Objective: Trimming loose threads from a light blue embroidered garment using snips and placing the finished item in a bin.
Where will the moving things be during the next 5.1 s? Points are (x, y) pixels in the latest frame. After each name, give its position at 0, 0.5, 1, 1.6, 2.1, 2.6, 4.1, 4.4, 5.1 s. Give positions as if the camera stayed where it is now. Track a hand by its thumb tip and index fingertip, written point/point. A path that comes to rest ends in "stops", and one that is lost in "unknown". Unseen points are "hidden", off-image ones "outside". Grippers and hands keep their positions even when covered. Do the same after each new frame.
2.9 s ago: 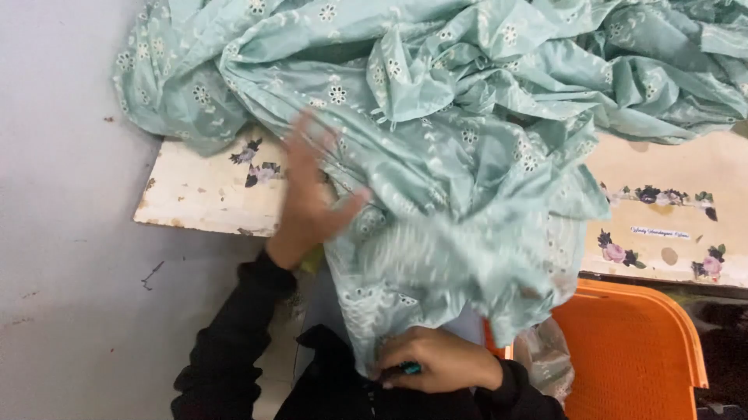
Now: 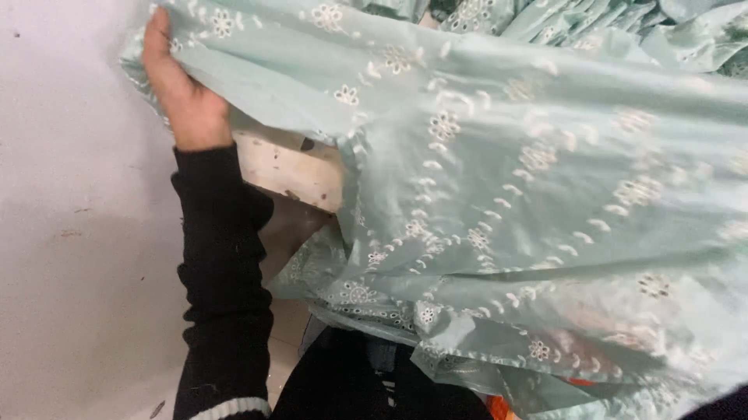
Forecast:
light blue embroidered garment: (514, 210) (497, 220) (483, 215) (506, 213) (508, 205) (507, 203) (515, 212) (515, 214) (512, 219)
teal-handled thread snips: hidden (679, 242) (624, 305) (503, 260) (556, 261) (547, 243) (492, 280) (490, 282) (521, 282)
left hand: (166, 11)/(182, 1) (319, 136)/(389, 132) (347, 189)/(336, 187) (407, 283)/(412, 256) (445, 247)/(449, 234) (436, 262)/(434, 189) (466, 274)/(471, 204) (464, 275)/(468, 206) (464, 272)/(459, 223)

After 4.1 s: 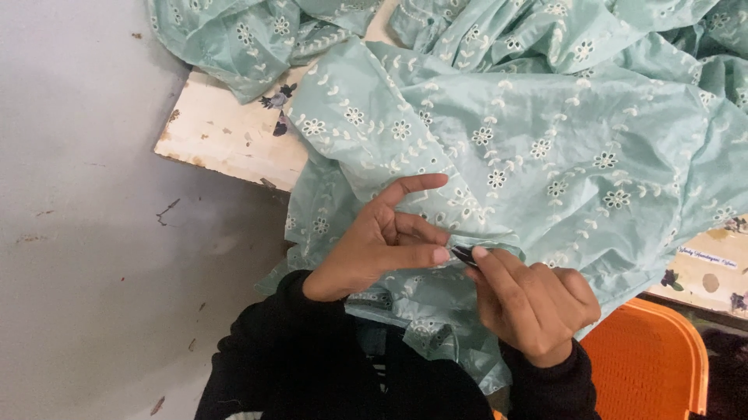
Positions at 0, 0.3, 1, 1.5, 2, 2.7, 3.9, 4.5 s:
light blue embroidered garment: (491, 187) (492, 189) (489, 194) (489, 194) (489, 187) (492, 189) (483, 197) (477, 193)
teal-handled thread snips: (470, 258) (468, 260) (502, 258) (501, 245) (518, 242) (502, 268) (661, 268) (640, 266)
left hand: (443, 254)/(447, 182) (441, 255)/(444, 184) (441, 252)/(433, 203) (440, 249)/(440, 232) (437, 241)/(443, 245) (452, 251)/(453, 252) (229, 174)/(204, 142) (422, 161)/(432, 113)
right hand: (477, 265)/(483, 247) (475, 266)/(482, 253) (464, 258)/(470, 239) (454, 241)/(465, 240) (473, 230)/(500, 217) (478, 262)/(496, 253) (631, 253)/(696, 249) (607, 225)/(635, 217)

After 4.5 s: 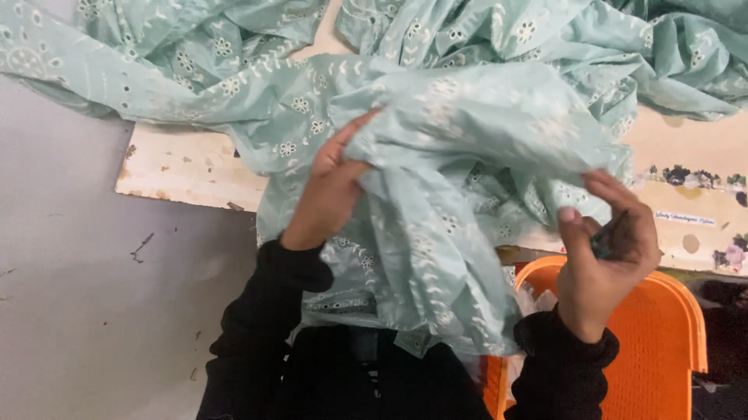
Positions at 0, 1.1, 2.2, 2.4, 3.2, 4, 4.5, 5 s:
light blue embroidered garment: (438, 187) (411, 150) (405, 158) (407, 158) (412, 158) (402, 168) stops
teal-handled thread snips: (604, 239) (747, 28) (652, 172) (553, 243) (538, 243) (492, 282) (493, 302) (461, 284)
left hand: (379, 162)/(382, 112) (338, 75)/(323, 54) outside unknown
right hand: (568, 202)/(592, 190) (706, 8)/outside (602, 150)/(638, 130) (512, 242)/(525, 210) (498, 216)/(507, 213) (452, 263)/(464, 255) (471, 295)/(488, 275) (452, 288)/(474, 274)

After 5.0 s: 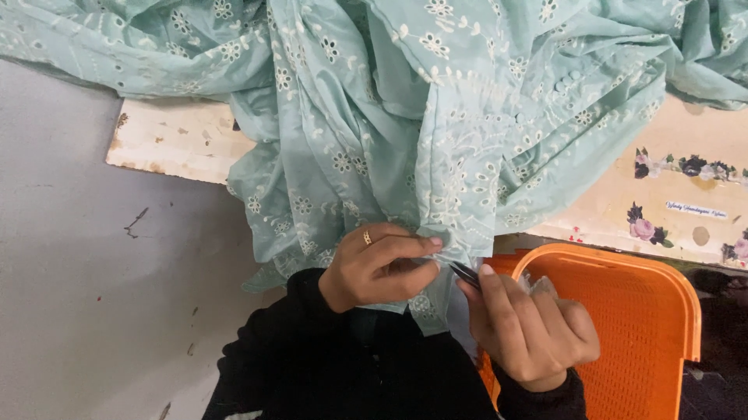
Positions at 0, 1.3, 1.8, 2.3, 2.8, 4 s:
teal-handled thread snips: (470, 276) (438, 262) (437, 267) (531, 262) (539, 289) (536, 307)
left hand: (434, 250)/(432, 267) (396, 237)/(391, 245) (402, 240)/(395, 248) (404, 234)/(413, 233) (422, 259)/(419, 229) (455, 262)/(426, 248)
right hand: (461, 280)/(485, 267) (433, 257)/(444, 254) (435, 264)/(441, 258) (488, 237)/(495, 221) (481, 290)/(505, 251) (485, 326)/(505, 291)

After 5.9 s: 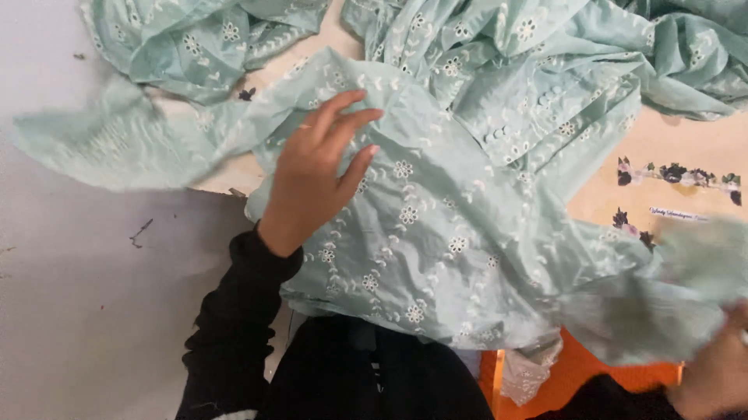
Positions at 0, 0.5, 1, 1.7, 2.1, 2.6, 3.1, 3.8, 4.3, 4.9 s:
light blue embroidered garment: (438, 198) (435, 196) (434, 199) (413, 187) (429, 197) (427, 203) stops
teal-handled thread snips: hidden (575, 246) (569, 261) (514, 214) (483, 258) (494, 274) (475, 276) (468, 292) (514, 271) (466, 261)
left hand: (376, 144)/(378, 113) (349, 163)/(350, 157) (457, 237)/(457, 191) (406, 264)/(405, 219) (417, 279)/(406, 248) (413, 285)/(413, 243) (405, 291)/(413, 242) (397, 297)/(422, 235) (424, 240)/(386, 216) (433, 241)/(417, 220)
right hand: (745, 301)/(730, 315) (555, 219)/(553, 227) (555, 232)/(551, 242) (479, 223)/(513, 192) (464, 249)/(486, 247) (474, 266)/(498, 264) (458, 274)/(487, 268) (456, 296)/(481, 284) (488, 270)/(504, 251) (464, 262)/(469, 253)

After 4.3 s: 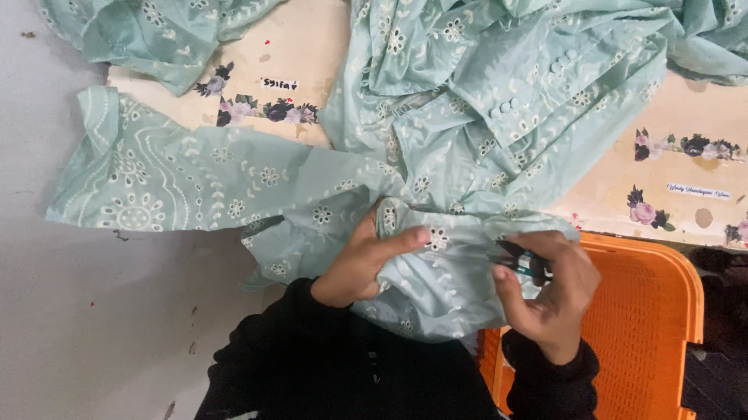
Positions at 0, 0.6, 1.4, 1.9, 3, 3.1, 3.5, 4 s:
teal-handled thread snips: (524, 264) (470, 252) (485, 251) (472, 314) (505, 297) (510, 283) (565, 257) (460, 301)
left hand: (425, 231)/(384, 200) (435, 234)/(417, 210) (378, 249)/(381, 234) (410, 306)/(424, 339) (418, 262)/(411, 275) (417, 263)/(389, 289) (409, 257)/(396, 275) (422, 269)/(393, 299)
right hand: (496, 263)/(513, 241) (469, 253)/(474, 243) (448, 254)/(441, 226) (480, 295)/(489, 294) (483, 297)/(477, 260) (497, 264)/(485, 255) (540, 234)/(560, 221) (459, 268)/(458, 253)

